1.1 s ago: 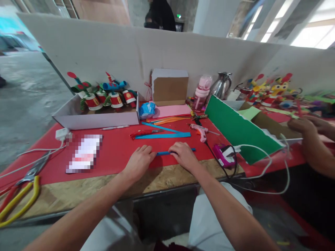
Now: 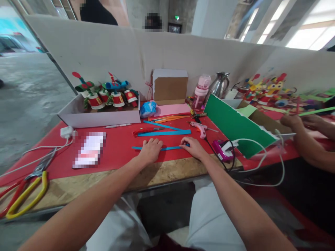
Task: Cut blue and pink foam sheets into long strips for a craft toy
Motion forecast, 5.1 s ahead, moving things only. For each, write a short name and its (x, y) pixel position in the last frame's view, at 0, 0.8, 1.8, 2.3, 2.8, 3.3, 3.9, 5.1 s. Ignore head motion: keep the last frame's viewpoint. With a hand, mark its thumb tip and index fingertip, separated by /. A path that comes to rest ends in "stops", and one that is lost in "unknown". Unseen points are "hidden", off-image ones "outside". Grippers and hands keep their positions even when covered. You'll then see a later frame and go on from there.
folded blue strip: (163, 149) (164, 149) (161, 149) (159, 148) (158, 150) (158, 148) (159, 149) (153, 150)
left hand: (158, 148)/(160, 147) (157, 147)/(160, 149) (158, 151)/(156, 147) (154, 147)/(153, 150) (154, 150)/(154, 151) stops
right hand: (179, 146)/(181, 146) (179, 148)/(182, 148) (174, 149)/(174, 149) (172, 148)/(172, 148) (170, 147)/(173, 149) (170, 145)/(173, 148) (170, 146)/(173, 148) (168, 148)/(169, 150)

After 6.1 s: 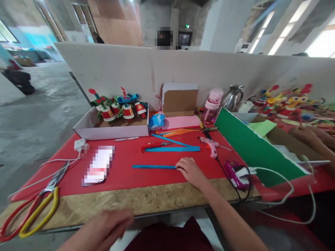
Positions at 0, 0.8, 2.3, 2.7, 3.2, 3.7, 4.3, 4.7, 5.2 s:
folded blue strip: (160, 167) (171, 168) (173, 169) (171, 169) (164, 169) (167, 168) (172, 171) stops
left hand: (139, 202)/(142, 195) (168, 166)/(168, 169) (168, 170)/(180, 168) (168, 172)/(179, 168) (155, 175)/(167, 170) (143, 178)/(160, 170) (161, 170)/(163, 173) (161, 170)/(162, 174) (160, 169)/(160, 172)
right hand: (177, 168)/(176, 170) (181, 165)/(184, 168) (194, 163)/(192, 162) (177, 186)/(180, 165) (178, 187)/(178, 166) (170, 185)/(168, 166) (173, 171)/(170, 171) (172, 172)/(171, 173) (173, 169)/(175, 172)

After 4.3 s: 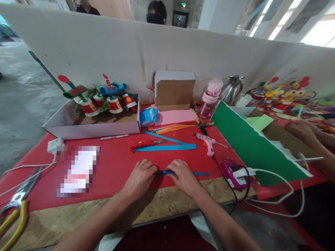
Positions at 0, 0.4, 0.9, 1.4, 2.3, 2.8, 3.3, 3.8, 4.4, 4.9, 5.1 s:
folded blue strip: (166, 172) (164, 172) (166, 171) (166, 171) (171, 170) (169, 169) (171, 170) (168, 171) (166, 174) (165, 173) (188, 168)
left hand: (154, 172)/(157, 174) (154, 172)/(156, 176) (153, 170)/(153, 174) (153, 170)/(153, 172) (140, 169)/(141, 174) (133, 170)/(134, 174) (151, 189)/(157, 175) (148, 176)/(150, 171) (152, 176)/(153, 174) (153, 176)/(157, 176) (152, 178)/(157, 181)
right hand: (168, 172)/(165, 172) (167, 173)/(165, 175) (168, 170)/(170, 173) (168, 170)/(170, 171) (160, 185)/(154, 174) (154, 187)/(152, 173) (160, 184)/(155, 175) (169, 178)/(164, 171) (162, 176)/(162, 174) (164, 176)/(163, 176) (163, 176)/(162, 178)

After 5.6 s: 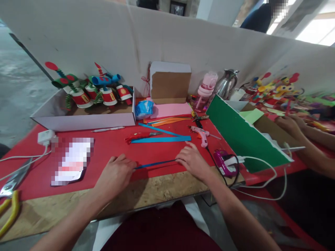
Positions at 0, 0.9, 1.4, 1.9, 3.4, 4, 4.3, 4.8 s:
folded blue strip: (157, 164) (157, 166) (150, 173) (152, 164) (154, 164) stops
left hand: (132, 167)/(135, 171) (153, 178)/(143, 185) (142, 189)/(130, 196) (138, 167)/(139, 171) (142, 169)/(145, 171) (144, 161)/(144, 167) (145, 161)/(144, 166) (144, 162)/(147, 161)
right hand: (175, 159)/(175, 163) (171, 146)/(170, 155) (191, 136)/(187, 140) (160, 165)/(158, 162) (159, 164)/(158, 166) (159, 159)/(162, 163) stops

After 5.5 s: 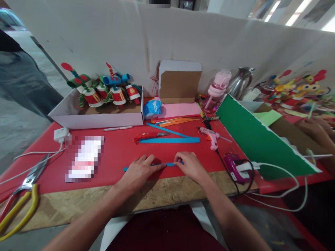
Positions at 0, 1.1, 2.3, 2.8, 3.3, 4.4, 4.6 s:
folded blue strip: (165, 165) (169, 164) (157, 166) (155, 167) (163, 164) (148, 168) (150, 167)
left hand: (152, 170)/(165, 164) (165, 174)/(172, 167) (173, 173)/(178, 166) (173, 173)/(177, 168) (170, 176)/(172, 170) (127, 169)/(125, 174) (127, 169)/(125, 174)
right hand: (174, 163)/(175, 163) (175, 162)/(177, 163) (189, 160)/(191, 160) (177, 180)/(177, 159) (171, 171)/(169, 158) (144, 182)/(145, 159) (140, 192)/(137, 166)

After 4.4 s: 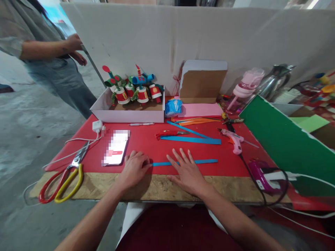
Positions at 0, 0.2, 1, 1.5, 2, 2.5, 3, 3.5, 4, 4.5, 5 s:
folded blue strip: (169, 164) (171, 163) (169, 163) (176, 162) (180, 162) (177, 163) (178, 163) (182, 161) (181, 161) (183, 161) (183, 166)
left hand: (149, 162)/(148, 167) (149, 162)/(148, 166) (148, 160)/(149, 162) (166, 186)/(161, 162) (160, 184)/(157, 162) (161, 184)/(160, 164) (154, 182)/(153, 165) (154, 176)/(163, 162) (151, 179)/(163, 166) (147, 174)/(158, 166) (158, 171)/(163, 163)
right hand: (165, 177)/(165, 155) (161, 186)/(158, 161) unknown

